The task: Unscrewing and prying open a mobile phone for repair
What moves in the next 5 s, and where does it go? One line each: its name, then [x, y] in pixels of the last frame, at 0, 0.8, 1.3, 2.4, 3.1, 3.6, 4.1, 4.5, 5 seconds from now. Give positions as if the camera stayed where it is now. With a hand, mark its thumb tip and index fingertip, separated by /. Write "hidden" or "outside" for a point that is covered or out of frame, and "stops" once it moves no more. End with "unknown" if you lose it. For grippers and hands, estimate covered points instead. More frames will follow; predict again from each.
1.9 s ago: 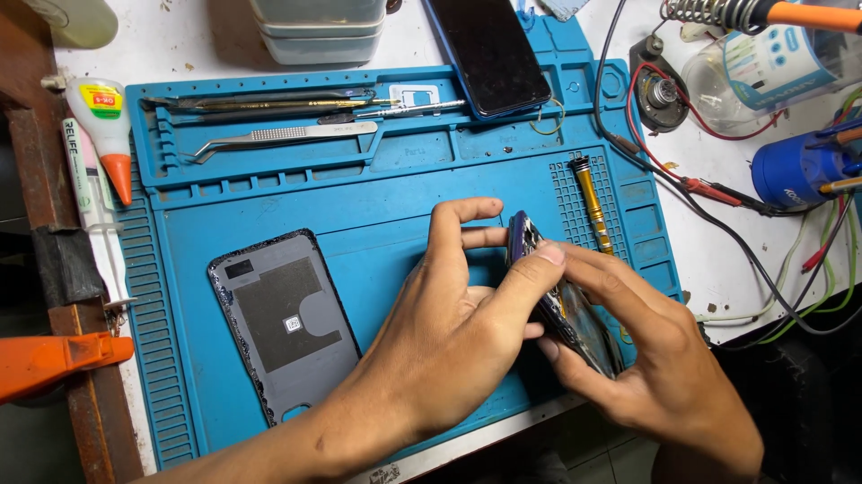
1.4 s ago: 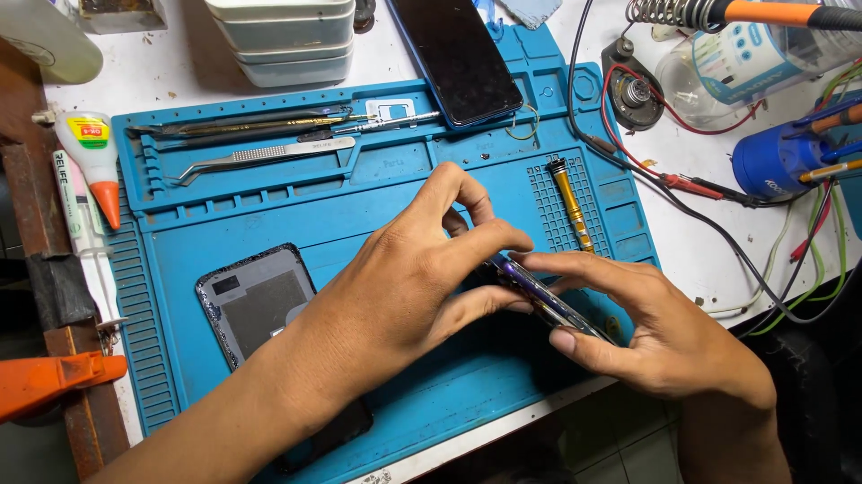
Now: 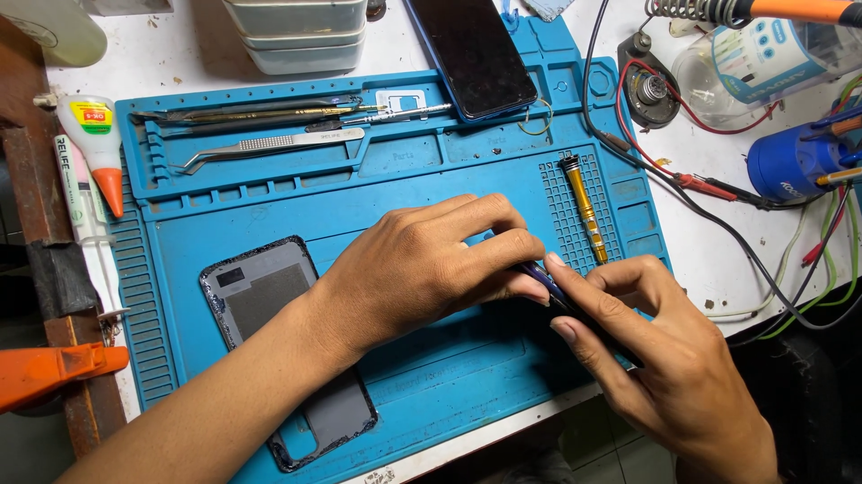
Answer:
opened smartphone with exposed battery: [555, 293] [560, 307] [560, 299] [562, 294] [555, 306] [551, 311] [581, 302] [596, 334] [603, 347]
left hand: [541, 290]/[529, 257] [542, 292]/[520, 262] [540, 289]/[527, 263] [503, 267]/[546, 271] [507, 278]/[503, 290] [534, 264]/[451, 334] [557, 318]/[508, 320] [575, 364]/[523, 352] [574, 364]/[574, 310]
right hand: [566, 329]/[555, 261] [574, 320]/[588, 308] [582, 325]/[588, 306] [580, 318]/[600, 301] [570, 317]/[582, 312] [566, 366]/[562, 360] [528, 370]/[565, 359] [609, 326]/[607, 281] [630, 302]/[635, 268]

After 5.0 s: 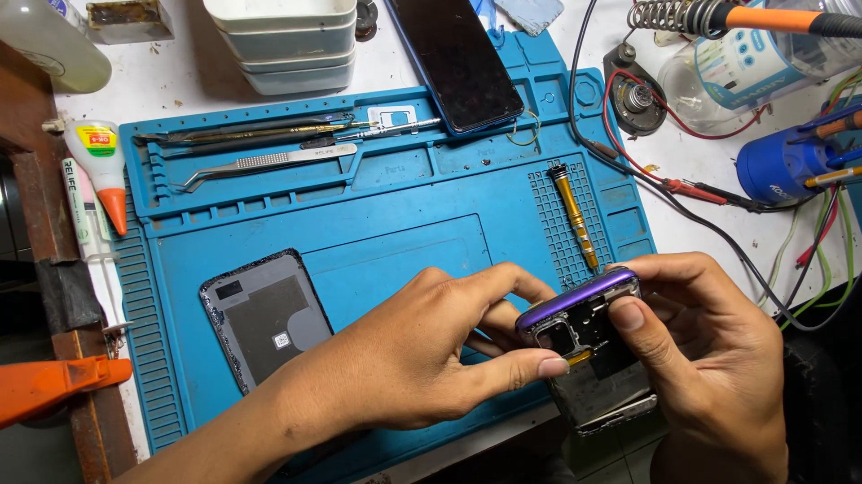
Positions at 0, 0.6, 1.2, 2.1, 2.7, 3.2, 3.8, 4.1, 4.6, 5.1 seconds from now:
opened smartphone with exposed battery: [593, 352] [584, 356] [597, 356] [575, 328] [581, 324] [604, 331] [582, 320] [575, 297] [555, 270] [592, 313]
left hand: [559, 369]/[561, 317] [557, 323]/[561, 329] [562, 330]/[575, 333] [540, 297]/[555, 294] [559, 307]/[575, 303] [584, 365]/[604, 317] [550, 289]/[576, 276] [516, 243]/[539, 261] [481, 202]/[506, 204] [530, 278]/[575, 278]
right hand: [620, 308]/[624, 274] [610, 307]/[617, 277] [623, 310]/[622, 281] [612, 293]/[595, 266] [629, 270]/[602, 260] [656, 305]/[613, 289] [642, 295]/[601, 278] [646, 318]/[601, 299] [631, 295]/[593, 250] [613, 285]/[567, 286]

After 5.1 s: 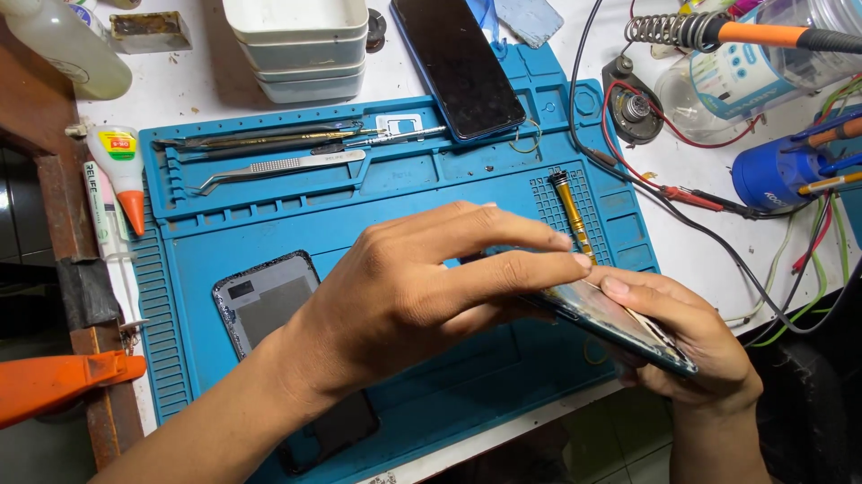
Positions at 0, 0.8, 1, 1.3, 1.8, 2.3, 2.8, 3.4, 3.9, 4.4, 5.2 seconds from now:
opened smartphone with exposed battery: [593, 309] [557, 277] [543, 272] [539, 272] [533, 273] [522, 263] [549, 240] [469, 277] [470, 251] [458, 234] [498, 214]
left hand: [534, 270]/[577, 269] [532, 280]/[528, 260] [522, 271]/[517, 250] [512, 279]/[514, 254] [516, 259]/[510, 233] [479, 234]/[481, 205] [501, 202]/[469, 182] [499, 214]/[415, 186] [503, 222]/[423, 175] [515, 223]/[392, 163] [561, 314]/[389, 129]
right hand: [612, 285]/[568, 287] [603, 292]/[594, 257] [589, 286]/[599, 249] [585, 288]/[595, 257] [588, 280]/[593, 248] [640, 263]/[593, 230] [668, 304]/[643, 241] [552, 365]/[545, 311] [530, 349]/[557, 290] [524, 320]/[554, 243] [542, 313]/[582, 233]

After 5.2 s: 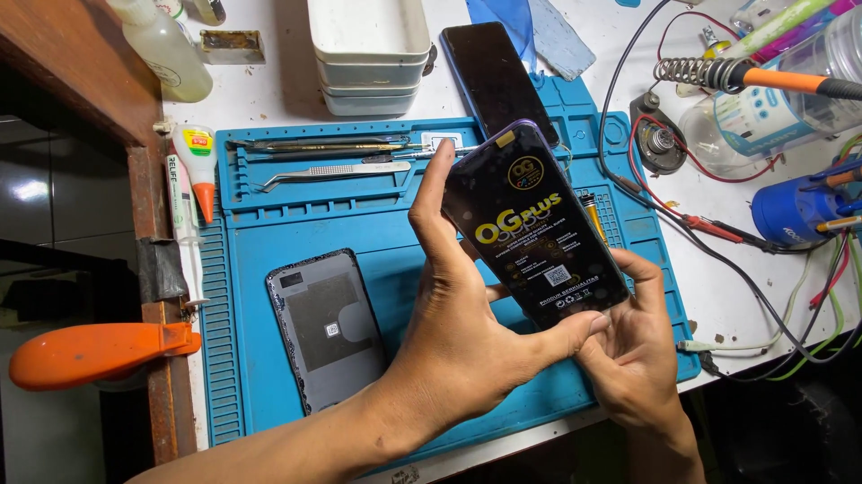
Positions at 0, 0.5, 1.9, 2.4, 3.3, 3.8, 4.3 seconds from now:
opened smartphone with exposed battery: [533, 229] [516, 303] [528, 299] [532, 296] [555, 333] [557, 330] [571, 354]
left hand: [596, 317]/[450, 144] [594, 363]/[526, 161] [572, 335]/[548, 219] [550, 342]/[574, 223] [571, 390]/[606, 224] [598, 404]/[603, 212] [594, 434]/[618, 235]
right hand: [566, 327]/[607, 253] [567, 400]/[579, 356] [571, 295]/[571, 246] [592, 285]/[563, 255] [602, 290]/[597, 312] [582, 262]/[603, 293] [598, 289]/[635, 323]

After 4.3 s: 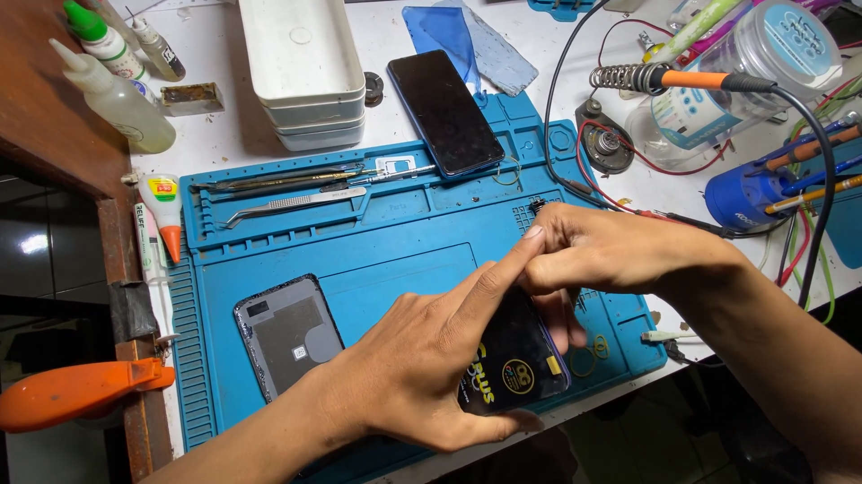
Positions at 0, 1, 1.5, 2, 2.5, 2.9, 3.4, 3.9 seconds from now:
opened smartphone with exposed battery: [509, 350] [415, 295] [408, 310] [438, 318] [434, 317] [413, 322] [391, 299] [383, 295]
purple and teal phone midframe: hidden hidden [428, 320] [446, 321] [462, 359] [490, 281] [553, 269] [576, 262]
left hand: [533, 422]/[532, 236] [429, 229]/[391, 139] [366, 210]/[405, 153] [441, 240]/[430, 181] [461, 250]/[439, 189] [411, 231]/[430, 157] [369, 206]/[436, 143] [364, 201]/[433, 138]
right hand: [534, 287]/[570, 315] [434, 417]/[433, 309] [456, 411]/[436, 325] [479, 306]/[476, 241] [453, 290]/[450, 231] [528, 248]/[525, 169] [567, 223]/[547, 199] [418, 267]/[426, 253]

